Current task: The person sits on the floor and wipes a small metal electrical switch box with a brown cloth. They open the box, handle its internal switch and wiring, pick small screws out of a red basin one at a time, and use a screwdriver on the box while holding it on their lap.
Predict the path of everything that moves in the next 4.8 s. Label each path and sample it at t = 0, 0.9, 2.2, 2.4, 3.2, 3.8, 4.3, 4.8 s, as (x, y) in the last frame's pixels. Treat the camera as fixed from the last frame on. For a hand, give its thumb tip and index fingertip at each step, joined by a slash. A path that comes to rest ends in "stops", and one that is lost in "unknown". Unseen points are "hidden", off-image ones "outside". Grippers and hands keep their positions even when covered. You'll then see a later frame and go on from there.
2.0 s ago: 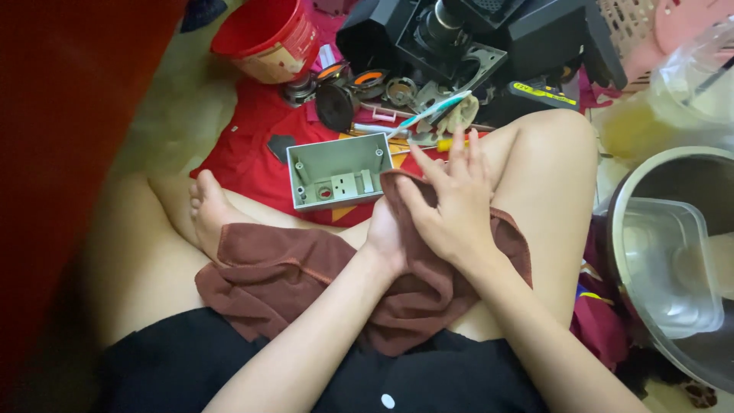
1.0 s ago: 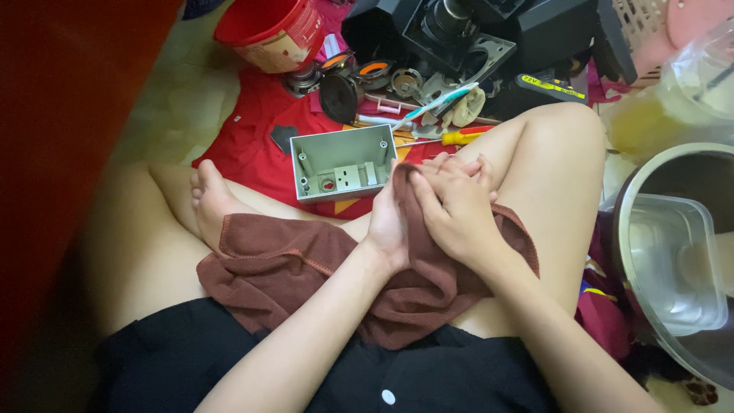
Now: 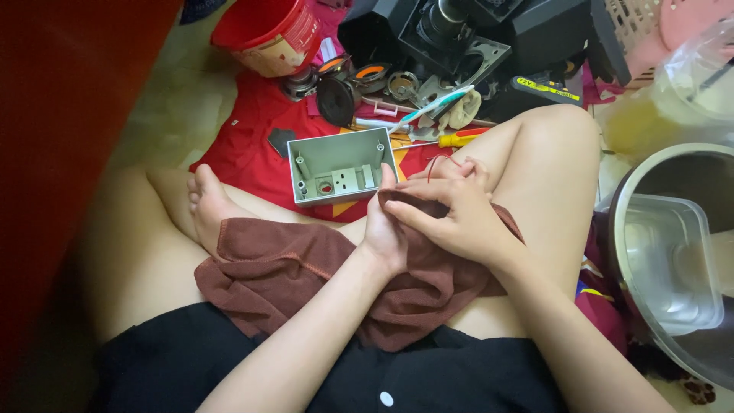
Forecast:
brown cloth: (367, 278) (369, 279) (380, 275) (386, 278) (383, 267) (380, 276) (382, 290) (372, 286)
black and red switch with wires: hidden hidden (400, 187) (395, 152) (402, 204) (429, 185) (335, 181) (317, 193)
left hand: (385, 143)/(432, 164) (380, 165)/(437, 167) (385, 141)/(419, 151) (368, 113)/(411, 109) (382, 151)/(412, 166) (418, 135)/(461, 145) (318, 131)/(364, 127) (285, 154)/(343, 148)
right hand: (395, 207)/(393, 198) (423, 180)/(410, 167) (442, 169)/(436, 152) (452, 168)/(451, 150) (442, 157)/(443, 145) (431, 165)/(430, 157) (454, 160)/(462, 142) (309, 220)/(311, 172)

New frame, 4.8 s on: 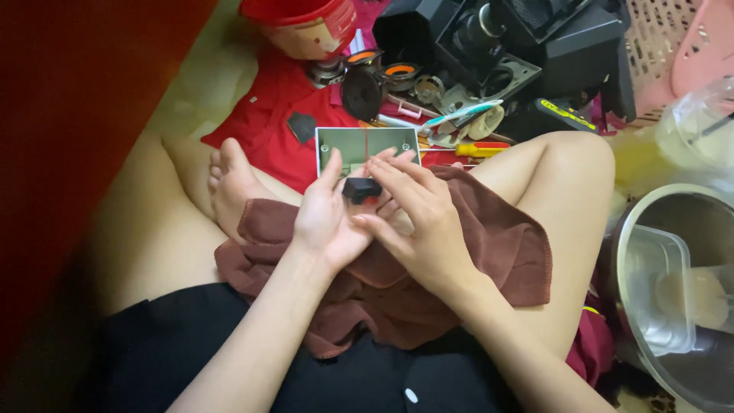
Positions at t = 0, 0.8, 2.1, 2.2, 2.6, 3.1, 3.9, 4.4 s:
gray metal switch box: (366, 155) (366, 155) (366, 107) (369, 110) (370, 108) (356, 107) (355, 106) (355, 100)
black and red switch with wires: (361, 189) (399, 193) (499, 197) (498, 203) (497, 203) (487, 180) (492, 160) (507, 158)
left hand: (329, 144)/(389, 147) (342, 157)/(351, 154) (323, 98)/(364, 113) (324, 103)/(360, 117) (332, 98)/(361, 111) (317, 101)/(340, 117) (320, 98)/(338, 116) (321, 113)/(346, 107)
right hand: (355, 216)/(368, 167) (382, 198)/(379, 186) (474, 206)/(467, 209) (473, 212)/(466, 216) (472, 201)/(463, 206) (521, 139)/(458, 149) (536, 127)/(471, 147) (543, 131)/(516, 130)

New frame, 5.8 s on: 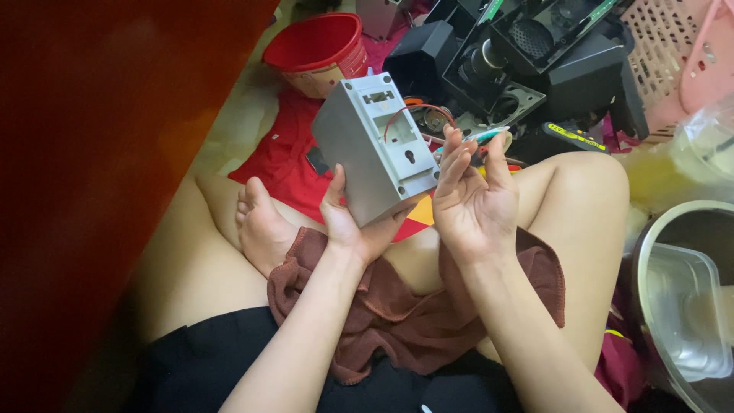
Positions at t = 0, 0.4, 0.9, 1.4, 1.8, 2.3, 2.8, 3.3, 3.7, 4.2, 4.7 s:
gray metal switch box: (373, 149) (373, 149) (368, 148) (361, 147) (357, 146) (356, 144) (365, 146) (380, 155) (380, 155) (386, 156) (386, 158)
black and red switch with wires: (478, 155) (477, 156) (460, 175) (440, 188) (426, 197) (435, 194) (457, 173) (438, 160) (435, 158) (433, 158) (423, 153)
left hand: (339, 154)/(372, 154) (337, 158)/(366, 157) (336, 160)/(364, 157) (330, 162)/(354, 159) (327, 161)/(356, 161) (325, 163)/(350, 161) (340, 171)/(350, 166) (356, 178)/(374, 168) (352, 171)/(362, 169) stops
right hand: (507, 137)/(454, 127) (509, 139)/(455, 128) (496, 156)/(443, 147) (472, 167)/(421, 166) (454, 176)/(403, 176) (466, 171)/(414, 174) (492, 141)/(436, 168) (461, 122)/(436, 126) (457, 128)/(446, 127) (447, 141)/(428, 139) (426, 147)/(433, 114)

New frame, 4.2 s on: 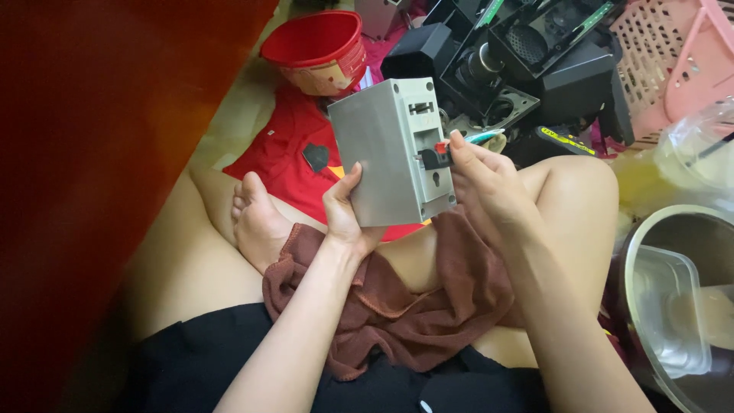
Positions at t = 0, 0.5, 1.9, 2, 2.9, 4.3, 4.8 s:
gray metal switch box: (390, 153) (390, 154) (405, 154) (407, 156) (379, 147) (384, 149) (415, 148)
black and red switch with wires: (437, 156) (429, 150) (431, 151) (431, 156) (413, 142) (418, 144) hidden
left hand: (359, 164)/(367, 167) (360, 165)/(367, 167) (370, 154)/(392, 162) (372, 155)/(392, 163) (351, 152)/(364, 161) (355, 152)/(367, 162) (373, 163)/(369, 155)
right hand: (453, 139)/(432, 137) (433, 144)/(440, 112) (437, 158)/(443, 137) (436, 158)/(442, 140) (375, 179)/(412, 131) (378, 180)/(414, 130) (427, 166)/(456, 142)

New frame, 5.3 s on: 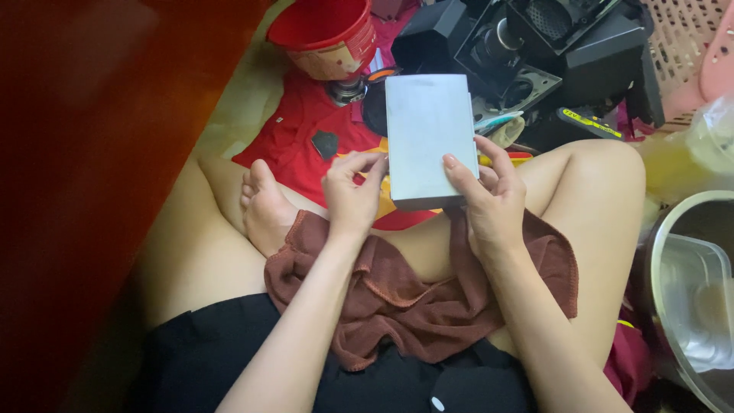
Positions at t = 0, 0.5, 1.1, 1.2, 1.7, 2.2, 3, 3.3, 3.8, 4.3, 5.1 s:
gray metal switch box: (430, 141) (417, 152) (409, 172) (406, 174) (400, 170) (387, 176) (386, 177) (382, 176) (377, 185) (378, 183) (373, 178)
left hand: (386, 159)/(389, 157) (380, 147)/(375, 153) (407, 138)/(390, 144) (418, 143)/(401, 149) (407, 129)/(404, 138) (394, 147)/(394, 148) (380, 138)/(373, 143) (380, 134)/(372, 139) (385, 142)/(375, 147) (374, 138)/(358, 116) (365, 134)/(359, 140)
right hand: (447, 158)/(472, 134) (452, 153)/(451, 138) (442, 138)/(424, 162) (438, 139)/(422, 164) (434, 140)/(417, 164) (417, 133)/(402, 159) (405, 124)/(417, 145) (416, 133)/(412, 160) (414, 142)/(410, 164) (410, 148)/(406, 173) (411, 149)/(405, 172)

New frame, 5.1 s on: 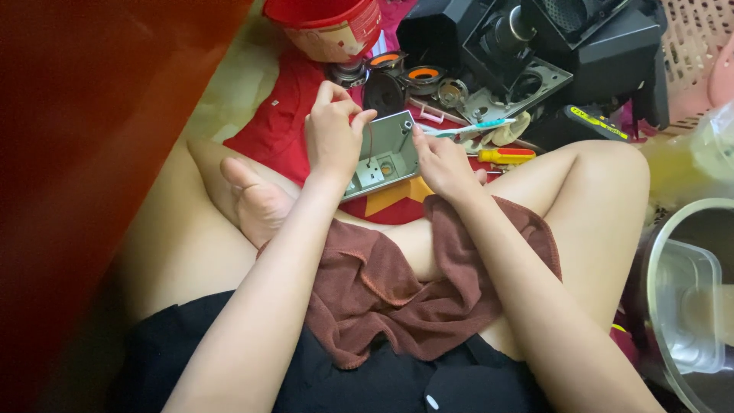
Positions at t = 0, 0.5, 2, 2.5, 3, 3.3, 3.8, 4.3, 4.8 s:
gray metal switch box: (377, 157) (376, 160) (382, 161) (391, 159) (367, 176) hidden hidden hidden hidden
red plastic basin of screws: (325, 22) (325, 22) outside (521, 46) (456, 119) (433, 151) (411, 160) stops
left hand: (371, 110)/(364, 117) (387, 129)/(367, 128) (387, 134)/(375, 128) (381, 133)/(376, 119) (394, 201)/(344, 94) (409, 227)/(354, 103) (399, 214)/(346, 119) (404, 214)/(347, 118) (405, 217)/(347, 120)
right hand: (418, 128)/(410, 152) (415, 128)/(411, 163) (410, 71)/(418, 48) (522, 108)/(535, 108) (486, 170)/(498, 158) (481, 190)/(485, 180) (473, 188)/(477, 187) stops

